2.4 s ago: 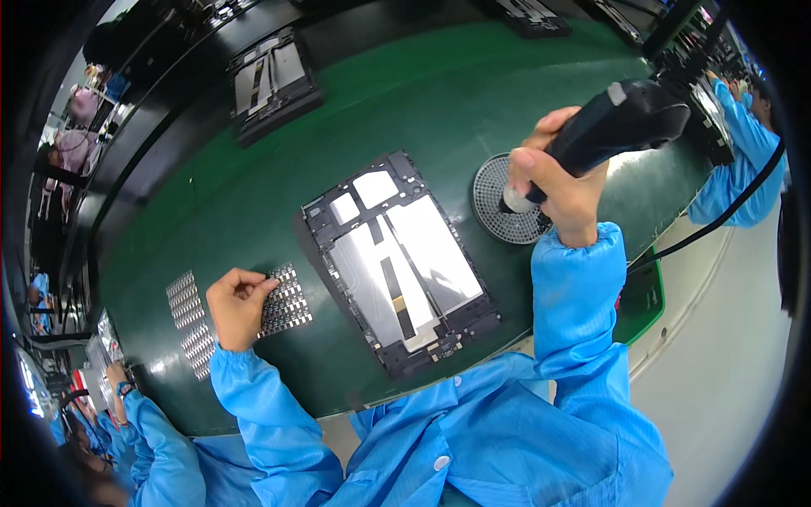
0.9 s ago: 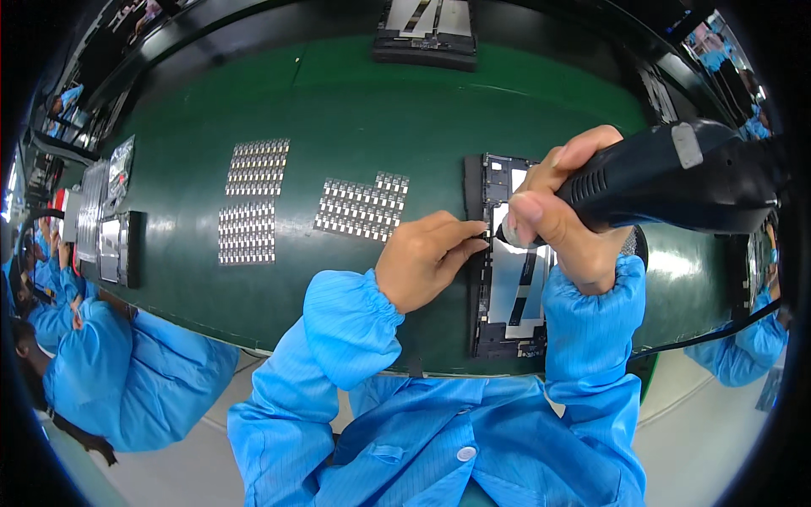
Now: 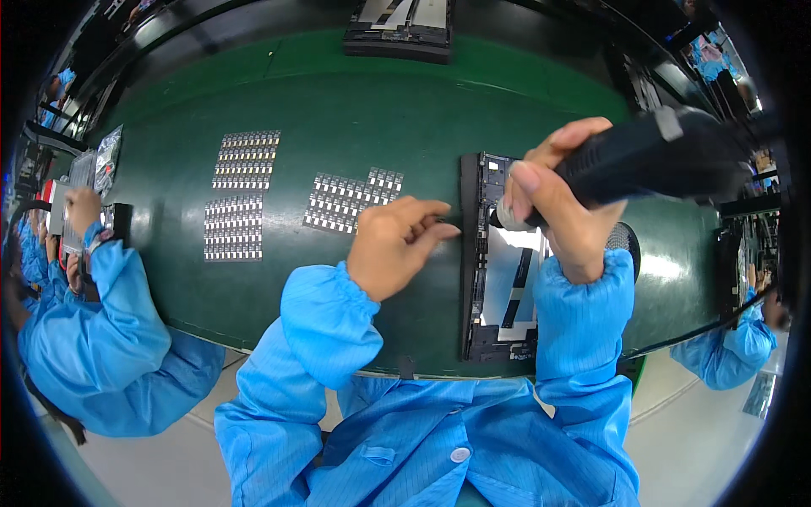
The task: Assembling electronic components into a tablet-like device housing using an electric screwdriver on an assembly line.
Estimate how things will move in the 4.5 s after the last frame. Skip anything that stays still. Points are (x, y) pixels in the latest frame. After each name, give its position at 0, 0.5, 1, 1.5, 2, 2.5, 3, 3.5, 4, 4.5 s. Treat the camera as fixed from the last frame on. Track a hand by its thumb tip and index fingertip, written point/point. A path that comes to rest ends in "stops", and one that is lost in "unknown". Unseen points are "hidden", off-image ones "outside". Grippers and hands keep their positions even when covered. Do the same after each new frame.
black electric screwdriver: (627, 165) (611, 148) (605, 157) (632, 163) (692, 238) (633, 229) (607, 207) (611, 192) (715, 264) (697, 265)
black tablet housing with silver panels: (509, 256) (509, 256) (509, 256) (509, 256) (516, 219) (479, 35) (389, 26) stops
black tablet housing with silver panels: (399, 25) (399, 25) (399, 25) (399, 25) (399, 25) (399, 25) (300, 22) outside (475, 207) (510, 234)
left hand: (450, 232)/(446, 213) (413, 191)/(410, 184) (406, 185)/(407, 176) (379, 187)/(394, 170) (483, 318)/(500, 290) (477, 76)/(474, 63) (266, 68)/(293, 31) outside (431, 303)/(474, 268) (498, 337)/(513, 318)
right hand: (515, 172)/(550, 138) (505, 157)/(532, 130) (477, 179)/(521, 150) (667, 184)/(569, 124) (712, 280)/(655, 193) (651, 255)/(598, 219) (622, 234)/(589, 218) (628, 222)/(586, 212) (727, 292)/(687, 227) (711, 292)/(678, 222)

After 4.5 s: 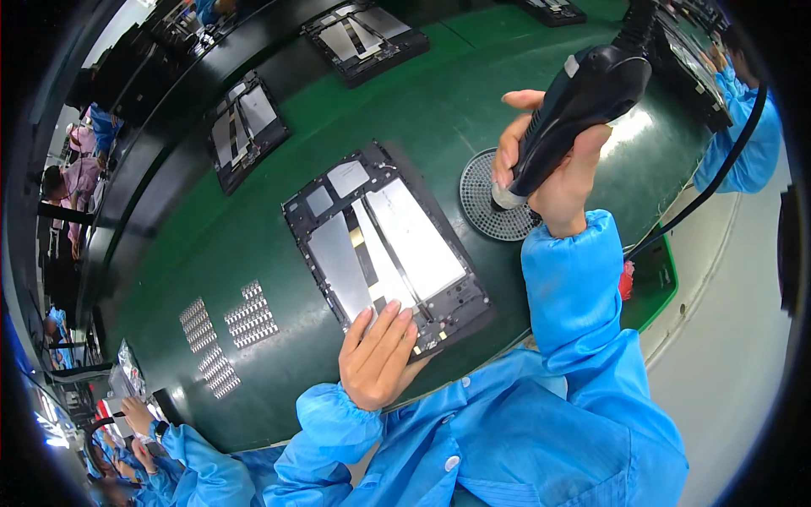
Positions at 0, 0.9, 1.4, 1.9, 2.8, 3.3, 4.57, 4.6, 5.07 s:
black electric screwdriver: (570, 120) (549, 109) (461, 98) (312, 146) (280, 166) (259, 185) (551, 100) (553, 102) (589, 103)
black tablet housing with silver panels: (384, 251) (399, 244) stops
notched sheet of small metal brackets: (251, 318) (251, 318) (251, 318) (251, 318) (251, 318) (251, 318) (276, 307) (275, 307) (258, 319)
left hand: (423, 349)/(411, 331) (337, 316)/(336, 308) (331, 252)/(327, 250) (337, 251)/(335, 248) (341, 249)/(336, 249) (340, 248)/(335, 250) (266, 283)/(258, 283) (265, 281)/(257, 282) (311, 241)/(310, 246)
right hand: (617, 133)/(506, 97) (578, 125)/(488, 110) (589, 92)/(367, 101) (344, 151)/(282, 170) (320, 153)/(256, 183) (278, 211)/(251, 216) (592, 115)/(488, 103) (591, 116)/(487, 105) (655, 131)/(517, 76)

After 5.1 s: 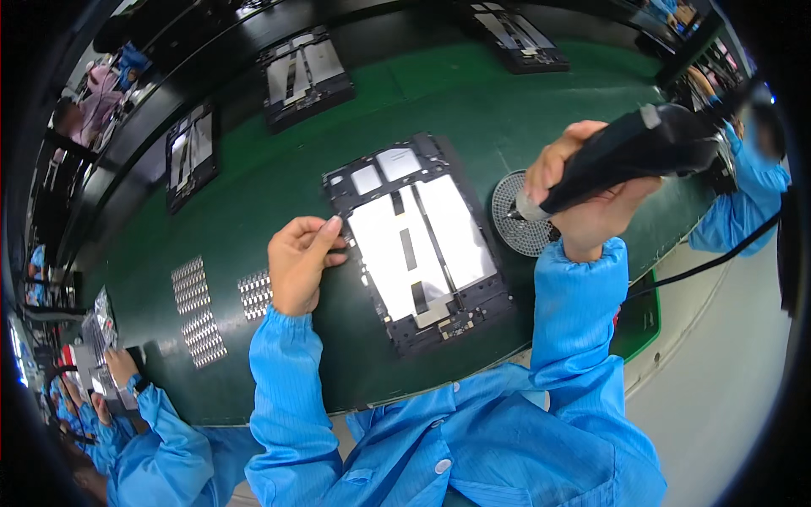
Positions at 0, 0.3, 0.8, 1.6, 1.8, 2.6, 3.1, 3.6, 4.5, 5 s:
black electric screwdriver: (618, 158) (587, 161) (351, 114) (333, 129) (333, 129) (385, 130) (354, 102) (353, 112) (560, 166) (485, 189)
black tablet housing with silver panels: (417, 245) (417, 245) (417, 245) (417, 245) (417, 245) (417, 245) (417, 245) (417, 245) (422, 235) (280, 90)
left hand: (334, 224)/(330, 228) (360, 223)/(348, 221) (340, 230)/(336, 228) (331, 230)/(331, 220) (320, 233)/(328, 220) (327, 234)/(330, 220) (330, 234)/(333, 220) (332, 233)/(333, 220) (444, 342)/(442, 315) (284, 143)/(278, 127)
right hand: (666, 192)/(565, 121) (691, 215)/(549, 103) (388, 109)/(311, 126) (343, 160)/(305, 150) (340, 148)/(303, 145) (585, 106)/(302, 112) (397, 83)/(314, 120) (402, 91)/(316, 126) (637, 186)/(501, 134) (428, 275)/(437, 196)

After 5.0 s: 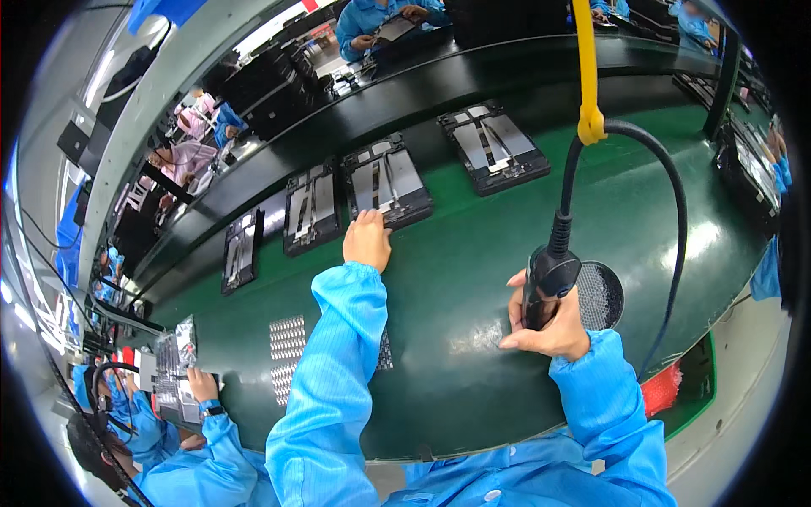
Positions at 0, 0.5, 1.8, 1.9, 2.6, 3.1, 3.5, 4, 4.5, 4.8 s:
black electric screwdriver: (549, 281) (506, 290) (662, 231) (670, 237) (658, 221) (676, 227) (591, 238) (528, 230) (521, 232) (511, 236)
black tablet housing with silver panels: (384, 184) (294, 226) stops
black tablet housing with silver panels: (310, 207) (305, 207) (490, 338) (519, 328) stops
left hand: (386, 229)/(380, 214) (287, 259)/(289, 230) (490, 428)/(497, 394) (474, 396)/(465, 351) (477, 316)/(477, 302) (452, 333)/(446, 322) (454, 338)/(451, 330) (452, 332)/(449, 330) (472, 314)/(468, 309) (477, 319)/(472, 317)
right hand: (501, 348)/(513, 288) (493, 322)/(503, 285) (597, 258)/(615, 222) (610, 252)/(625, 229) (599, 245)/(616, 228) (629, 239)/(647, 212) (513, 279)/(533, 234) (463, 275)/(477, 245) (453, 281)/(466, 245) (445, 286)/(456, 255)

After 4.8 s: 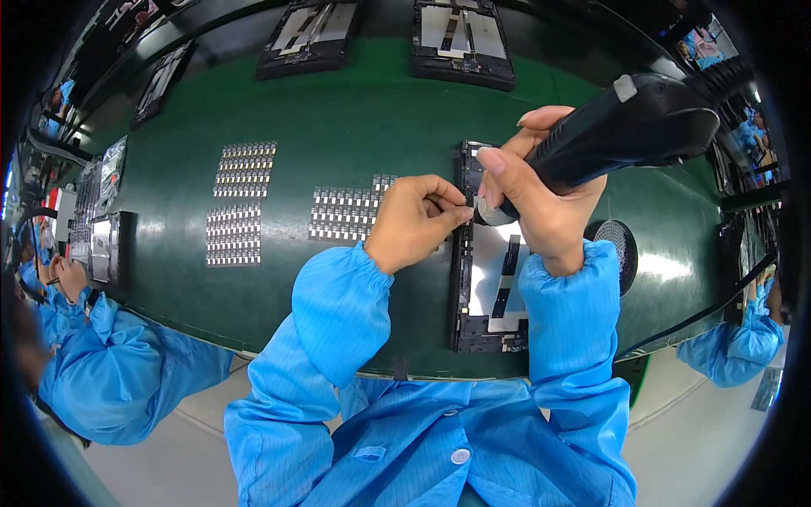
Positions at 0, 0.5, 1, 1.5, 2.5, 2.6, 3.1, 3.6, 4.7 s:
black electric screwdriver: (602, 139) (583, 136) (581, 149) (631, 152) (691, 219) (692, 221) (687, 217) (709, 221) (578, 109)
notched sheet of small metal brackets: (347, 212) (347, 212) (347, 212) (347, 212) (366, 223) (365, 222) (368, 218) (359, 225) (377, 220)
left hand: (466, 216)/(459, 211) (465, 215)/(455, 208) (463, 213)/(454, 208) (411, 198)/(410, 184) (377, 207)/(379, 188) (377, 206)/(378, 188) (380, 191)/(374, 183) (360, 188)/(356, 170) (382, 184)/(381, 172)
right hand: (486, 153)/(514, 122) (469, 155)/(494, 123) (453, 177)/(487, 136) (498, 181)/(547, 101) (643, 197)/(659, 192) (645, 197)/(661, 193) (639, 195)/(653, 194) (652, 191)/(676, 182) (471, 129)/(502, 100)

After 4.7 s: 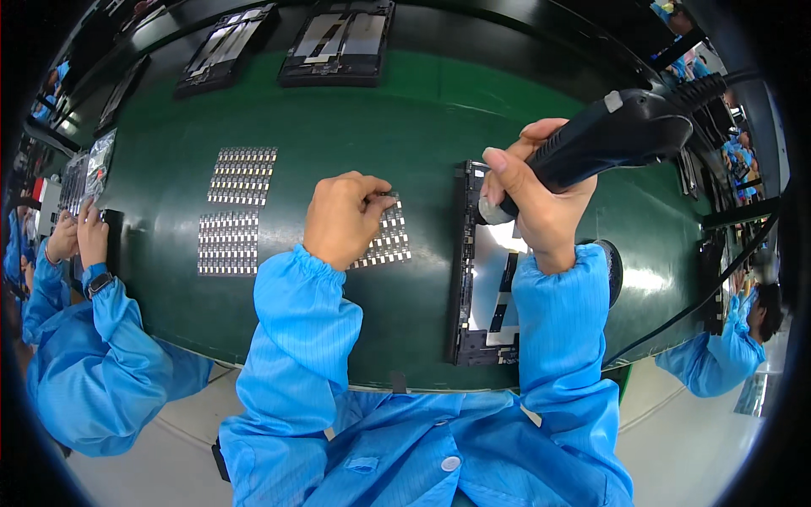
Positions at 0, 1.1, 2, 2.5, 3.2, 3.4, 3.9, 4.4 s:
black electric screwdriver: (589, 146) (578, 156) (682, 257) (595, 232) (553, 213) (566, 203) (574, 203) (696, 268)
black tablet housing with silver panels: (501, 264) (501, 264) (546, 207) (574, 77) stops
black tablet housing with silver panels: (338, 44) (338, 44) (338, 44) (338, 44) (274, 36) (273, 22) (286, 35) (469, 245)
left hand: (385, 199)/(384, 187) (358, 175)/(375, 163) (481, 282)/(500, 260) (389, 89)/(407, 70) (225, 84)/(248, 51) (232, 52)/(237, 30) (227, 64)/(245, 19) (442, 332)/(469, 306)
right hand: (491, 156)/(520, 131) (467, 179)/(496, 144) (655, 261)/(646, 214) (561, 263)/(579, 223) (539, 232)/(557, 207) (552, 228)/(569, 201) (552, 230)/(577, 207) (662, 245)/(674, 238)

